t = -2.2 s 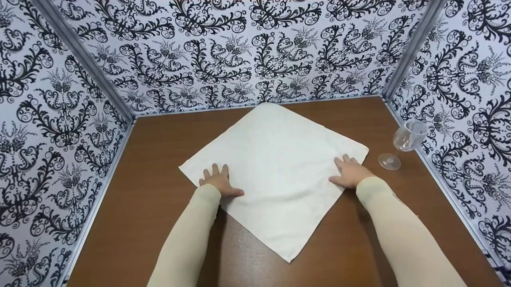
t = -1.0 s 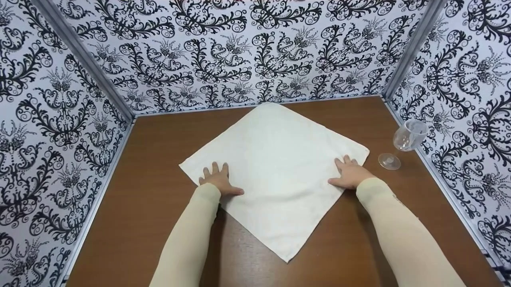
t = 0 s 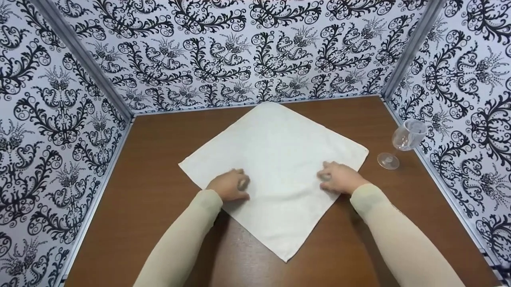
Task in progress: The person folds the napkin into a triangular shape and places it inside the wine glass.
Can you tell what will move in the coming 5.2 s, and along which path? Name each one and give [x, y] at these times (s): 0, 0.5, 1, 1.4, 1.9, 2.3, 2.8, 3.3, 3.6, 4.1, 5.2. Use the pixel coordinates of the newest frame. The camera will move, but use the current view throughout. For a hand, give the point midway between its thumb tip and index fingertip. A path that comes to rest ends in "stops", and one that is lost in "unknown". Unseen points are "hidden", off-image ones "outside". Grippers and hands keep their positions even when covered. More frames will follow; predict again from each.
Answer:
white cloth napkin: [275, 168] [274, 169] [274, 168] [274, 168] [274, 166] [274, 163] [274, 161] [274, 162] [274, 162] [273, 161] [272, 156]
left hand: [250, 191] [252, 204] [252, 203] [250, 201] [246, 198] [243, 185] [240, 182] [247, 195] [247, 198] [246, 195] [247, 186]
right hand: [322, 182] [318, 200] [319, 200] [319, 197] [320, 196] [319, 181] [319, 176] [315, 186] [315, 191] [314, 190] [307, 178]

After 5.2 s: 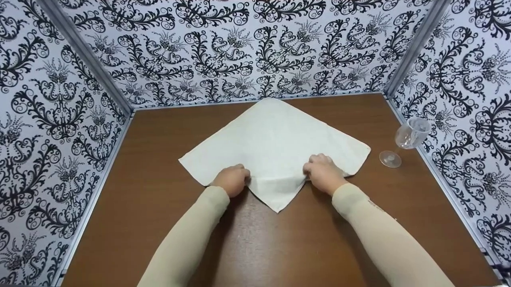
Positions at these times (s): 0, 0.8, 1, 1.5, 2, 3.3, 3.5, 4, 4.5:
left hand: [248, 183] [259, 183] [258, 183] [257, 181] [268, 183] [265, 174] stops
right hand: [309, 175] [296, 186] [288, 187] [287, 188] [287, 189] [294, 175] stops

